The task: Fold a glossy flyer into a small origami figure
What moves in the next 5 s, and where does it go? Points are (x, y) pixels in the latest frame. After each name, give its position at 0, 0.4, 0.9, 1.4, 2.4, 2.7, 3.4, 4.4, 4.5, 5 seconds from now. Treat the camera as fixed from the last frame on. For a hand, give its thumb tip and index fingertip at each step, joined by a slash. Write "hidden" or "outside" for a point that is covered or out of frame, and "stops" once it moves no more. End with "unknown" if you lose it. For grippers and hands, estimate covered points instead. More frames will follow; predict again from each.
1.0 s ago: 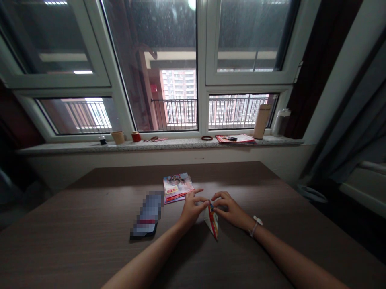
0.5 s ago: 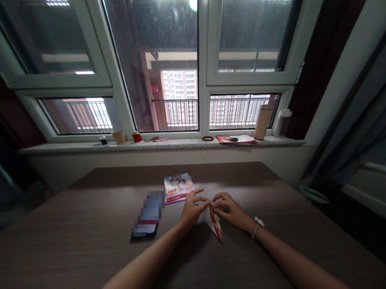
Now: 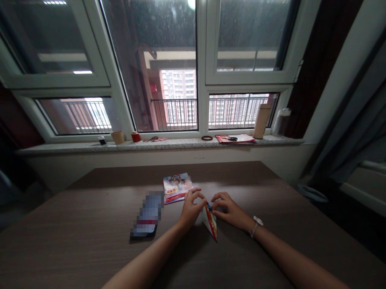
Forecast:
folded glossy flyer origami piece: (210, 221) (211, 216) (213, 209) stops
left hand: (205, 200)/(205, 202) (208, 201)/(207, 202) (205, 206)/(206, 201) (207, 210)/(208, 207) (211, 221)/(207, 207) (207, 215)/(207, 204) (208, 210)/(206, 209) (210, 207)/(209, 204) (209, 207)/(209, 204) (205, 208)/(207, 201)
right hand: (213, 212)/(214, 213) (214, 210)/(214, 210) (215, 205)/(215, 205) (216, 205)/(215, 205) (216, 205)/(215, 205) (216, 207)/(217, 208) (215, 208)/(215, 206) stops

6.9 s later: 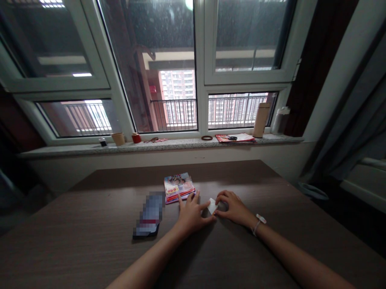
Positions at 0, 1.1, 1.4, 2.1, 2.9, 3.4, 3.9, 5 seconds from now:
folded glossy flyer origami piece: (212, 207) (213, 207) (213, 206) (212, 211) (218, 198) (212, 201) (211, 208) (211, 208)
left hand: (216, 219)/(211, 202) (210, 212)/(210, 203) (210, 213)/(210, 203) (206, 209)/(207, 204) (203, 201)/(204, 196) (207, 205)/(207, 201) (208, 207)/(209, 201) (207, 214)/(206, 205)
right hand: (216, 212)/(216, 206) (217, 209)/(217, 205) (217, 218)/(216, 205) (217, 213)/(213, 205) (223, 200)/(223, 201) (217, 205)/(217, 207) (217, 210)/(213, 203) (217, 212)/(217, 209)

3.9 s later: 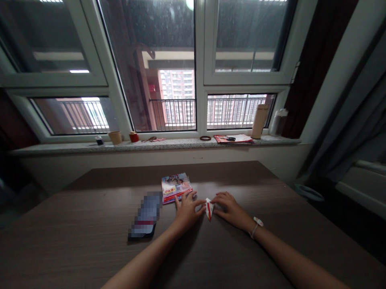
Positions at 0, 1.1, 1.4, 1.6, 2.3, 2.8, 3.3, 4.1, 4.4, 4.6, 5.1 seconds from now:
right hand: (215, 212)/(211, 204) (214, 213)/(214, 210) (216, 212)/(214, 212) (216, 215)/(213, 211) (215, 206)/(214, 208) (217, 211)/(215, 211) (216, 206)/(214, 206) (214, 209)/(212, 209) (212, 204)/(212, 206) stops

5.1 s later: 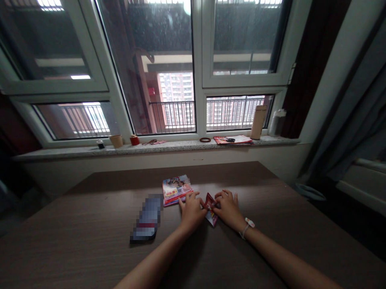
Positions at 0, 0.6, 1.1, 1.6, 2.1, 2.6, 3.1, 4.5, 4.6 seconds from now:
left hand: (205, 207)/(204, 207) (205, 207)/(206, 207) (205, 208)/(205, 208) (205, 209)/(206, 206) (205, 208)/(205, 207) (208, 207)/(207, 207) (207, 211)/(207, 206) (211, 218)/(205, 203) (211, 218)/(205, 203)

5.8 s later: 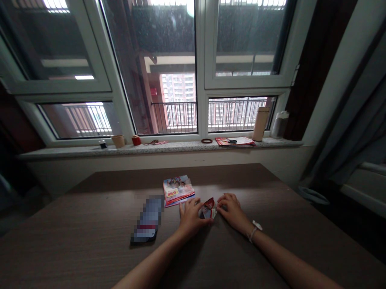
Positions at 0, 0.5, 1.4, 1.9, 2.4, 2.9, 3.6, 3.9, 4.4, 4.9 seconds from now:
folded glossy flyer origami piece: (209, 210) (209, 210) (210, 210) (214, 215) (216, 220) (215, 222) stops
left hand: (212, 220)/(206, 206) (213, 222)/(206, 206) (214, 224)/(207, 206) (209, 211)/(208, 210) (209, 208)/(209, 204) (208, 208)/(209, 206) (209, 206)/(209, 205) (208, 207)/(208, 206) (209, 207)/(209, 207) (206, 205)/(207, 205)

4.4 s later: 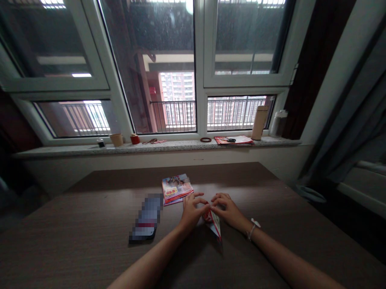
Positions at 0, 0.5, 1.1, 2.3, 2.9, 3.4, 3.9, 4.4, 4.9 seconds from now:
folded glossy flyer origami piece: (213, 221) (215, 222) (207, 216) (211, 213) stops
left hand: (208, 205)/(207, 205) (205, 203)/(206, 203) (200, 197)/(201, 198) (209, 209)/(208, 209) (209, 209)/(208, 207) (208, 213)/(208, 207) (208, 212)/(208, 207) (208, 212)/(208, 208) (208, 214)/(208, 204)
right hand: (210, 207)/(212, 209) (211, 208)/(212, 210) (213, 210)/(212, 212) (217, 209)/(215, 208) (216, 209)/(214, 209) (215, 216)/(215, 208) (216, 226)/(214, 208) (217, 229)/(214, 208) (218, 208)/(218, 210)

